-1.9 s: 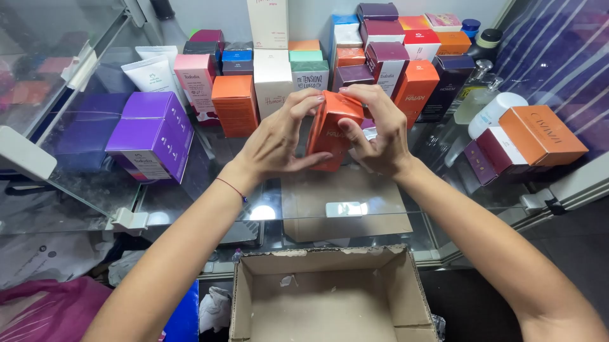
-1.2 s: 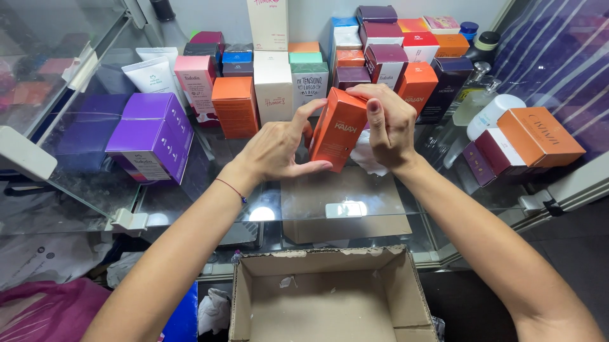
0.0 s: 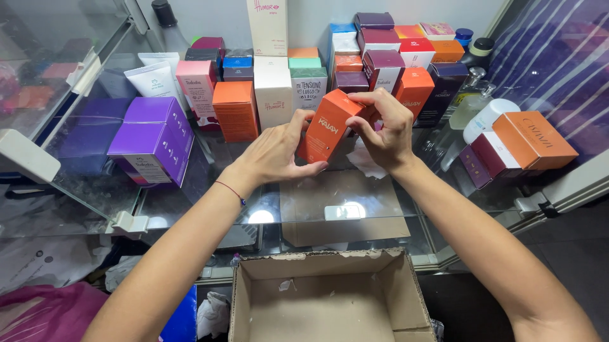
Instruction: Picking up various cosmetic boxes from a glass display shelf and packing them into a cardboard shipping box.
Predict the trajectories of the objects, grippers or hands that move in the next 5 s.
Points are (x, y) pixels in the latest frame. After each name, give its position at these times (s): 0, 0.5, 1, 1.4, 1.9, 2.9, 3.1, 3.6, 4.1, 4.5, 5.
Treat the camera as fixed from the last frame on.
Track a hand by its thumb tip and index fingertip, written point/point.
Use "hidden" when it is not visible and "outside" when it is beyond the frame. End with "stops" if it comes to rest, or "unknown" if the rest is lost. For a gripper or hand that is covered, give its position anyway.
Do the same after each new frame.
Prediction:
orange Kaiak perfume box: (329, 128) (321, 130) (319, 139) (325, 136) (325, 135) (345, 150) (342, 261) (262, 311) (253, 288) (260, 295) (260, 295)
open cardboard shipping box: (330, 300) (330, 300) (330, 300) (330, 300) (330, 300) (330, 300) (330, 300) (330, 300) (330, 300) (334, 313) (337, 314)
left hand: (325, 169)/(315, 119) (318, 139)/(313, 125) (303, 119)/(297, 152) (318, 146)/(319, 127) (315, 140)/(318, 125) (291, 115)/(310, 116) (305, 126)/(310, 133) (308, 126)/(304, 137) (309, 126)/(295, 143) stops
right hand: (344, 120)/(351, 96) (338, 127)/(339, 103) (330, 133)/(335, 107) (337, 128)/(348, 101) (364, 111)/(345, 98) (363, 150)/(378, 101) (358, 276)/(352, 206) (271, 327)/(263, 302) (259, 301)/(252, 272) (258, 273)/(247, 264) (299, 272)/(275, 259)

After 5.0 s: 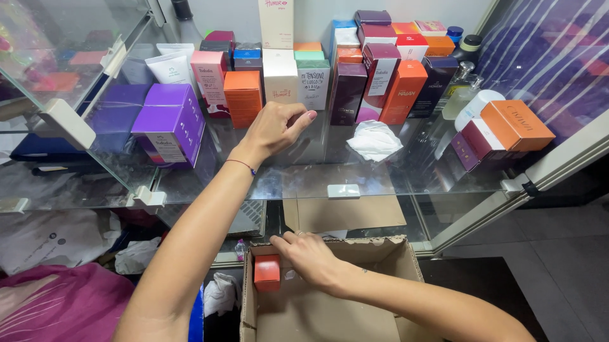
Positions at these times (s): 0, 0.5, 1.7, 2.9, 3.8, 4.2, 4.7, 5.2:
slim dark purple box: (348, 93) (348, 93) (344, 99) (333, 118) (328, 118) stops
left hand: (313, 113)/(298, 130) (314, 118)/(307, 129) (321, 134)/(311, 120) (316, 130)/(308, 131) (329, 155)/(321, 94) (328, 151)/(318, 103) (314, 112)/(320, 120) (323, 134)/(309, 123)
right hand: (301, 254)/(278, 242) (290, 272)/(279, 264) (338, 107)/(345, 94) (366, 88)/(349, 84) (353, 93)/(348, 85) (339, 104)/(347, 89) (340, 108)/(332, 84) (339, 107)/(336, 83)

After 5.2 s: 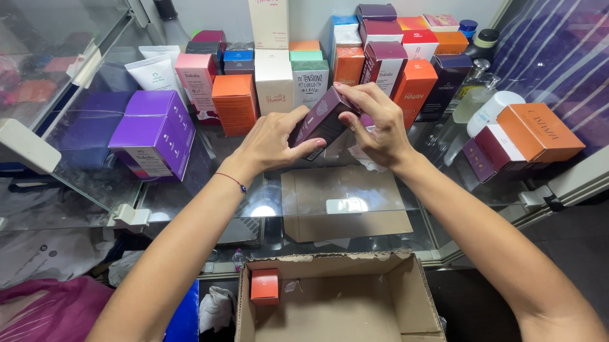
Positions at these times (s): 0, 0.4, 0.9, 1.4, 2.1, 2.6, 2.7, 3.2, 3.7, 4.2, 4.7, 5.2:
slim dark purple box: (324, 123) (324, 123) (324, 123) (361, 141) (293, 294) (283, 283) stops
maroon box with white label: (384, 69) (384, 69) (384, 69) (384, 69) (384, 69) (384, 69) (384, 69) (384, 69) (384, 69) (374, 98) (330, 113) (323, 118)
left hand: (323, 141)/(307, 129) (320, 135)/(307, 125) (318, 133)/(308, 124) (309, 118)/(307, 119) (311, 115)/(304, 116) (311, 116)/(304, 117) (311, 116)/(304, 117) (308, 119)/(306, 118) (310, 123)/(302, 118) (313, 126)/(303, 119) (318, 140)/(309, 113) (316, 139)/(303, 124)
right hand: (339, 113)/(335, 85) (356, 103)/(338, 84) (338, 117)/(337, 81) (382, 146)/(398, 101) (303, 302)/(297, 287) (294, 292)/(286, 276) (311, 292)/(288, 275) (316, 221)/(315, 217) (370, 92)/(383, 44) (382, 95)/(381, 55) (343, 104)/(349, 61) (352, 108)/(347, 67)

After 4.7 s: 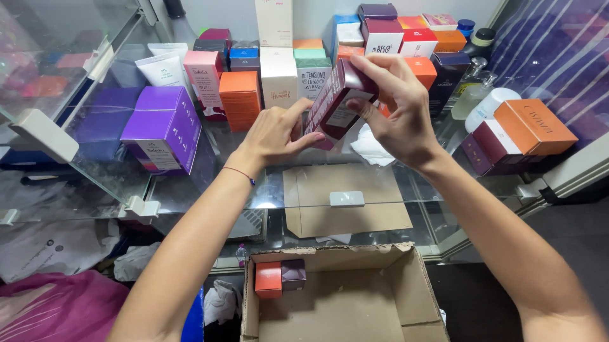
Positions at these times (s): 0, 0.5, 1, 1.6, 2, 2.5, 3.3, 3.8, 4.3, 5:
maroon box with white label: (340, 105) (333, 111) (336, 112) (336, 111) (335, 109) (330, 110) (330, 117) (335, 116) (335, 115) (362, 185)
left hand: (323, 135)/(314, 109) (321, 134)/(308, 120) (322, 133)/(308, 120) (318, 127)/(310, 117) (330, 144)/(322, 104) (316, 120)/(323, 92) (319, 128)/(305, 125) (319, 132)/(315, 120) (317, 132)/(315, 118) (307, 119)/(312, 111)
right hand: (348, 99)/(355, 58) (357, 102)/(352, 64) (374, 102)/(354, 66) (368, 101)/(358, 67) (361, 101)/(365, 69) (363, 94)/(363, 73) (357, 101)/(352, 73) (377, 90)/(357, 69) (385, 93)/(354, 66) (380, 190)/(387, 122)

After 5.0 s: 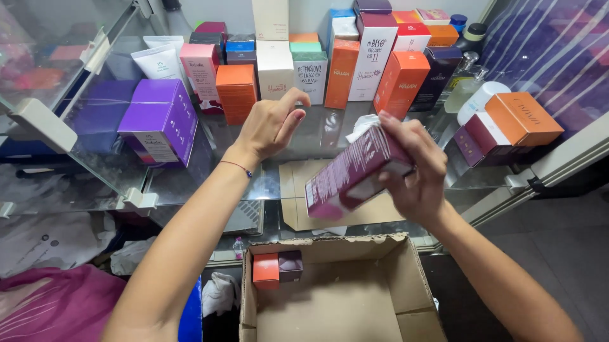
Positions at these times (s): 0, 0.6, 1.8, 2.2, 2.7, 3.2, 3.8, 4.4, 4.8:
maroon box with white label: (357, 173) (281, 310) (261, 294) stops
orange Kaiak perfume box: (402, 84) (402, 84) (402, 84) (402, 84) (402, 84) (401, 89) (355, 96) (334, 107) (334, 111)
left hand: (303, 112)/(307, 104) (307, 108)/(300, 112) (304, 105)/(290, 121) (298, 105)/(287, 120) (298, 106)/(289, 121) (302, 107)/(288, 121) (318, 128)/(312, 106) (317, 134)/(300, 124) (317, 139)/(299, 130)
right hand: (374, 178)/(380, 112) (283, 325)/(264, 300) (291, 217)/(285, 209) (362, 58)/(368, 27) (370, 81)/(406, 42) (409, 106)/(413, 81) (367, 98)/(377, 61) (352, 92)/(350, 75) (359, 88)/(348, 79)

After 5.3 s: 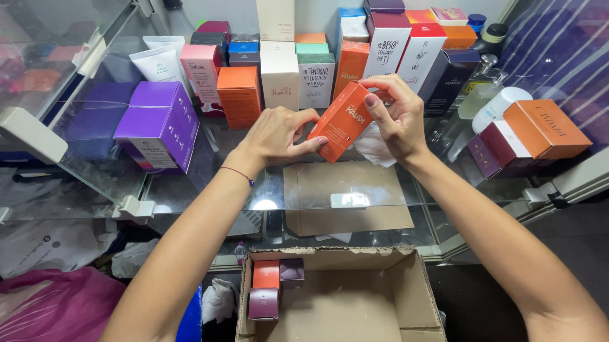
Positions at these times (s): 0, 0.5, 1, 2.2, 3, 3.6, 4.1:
orange Kaiak perfume box: (342, 122) (344, 116) (334, 118) (338, 121) (374, 154) (318, 290) (315, 286)
open cardboard shipping box: (338, 299) (338, 299) (338, 299) (338, 299) (338, 299) (338, 299) (339, 314)
left hand: (325, 141)/(315, 129) (332, 150)/(331, 92) (312, 119)/(324, 91) (324, 131)/(323, 108) (313, 112)/(318, 110) (315, 112)/(303, 124) (317, 113)/(295, 129)
right hand: (368, 93)/(361, 80) (369, 90)/(371, 78) (332, 135)/(342, 73) (377, 91)/(354, 86) (396, 161)/(417, 96) (325, 299)/(320, 276) (309, 263)/(309, 249)

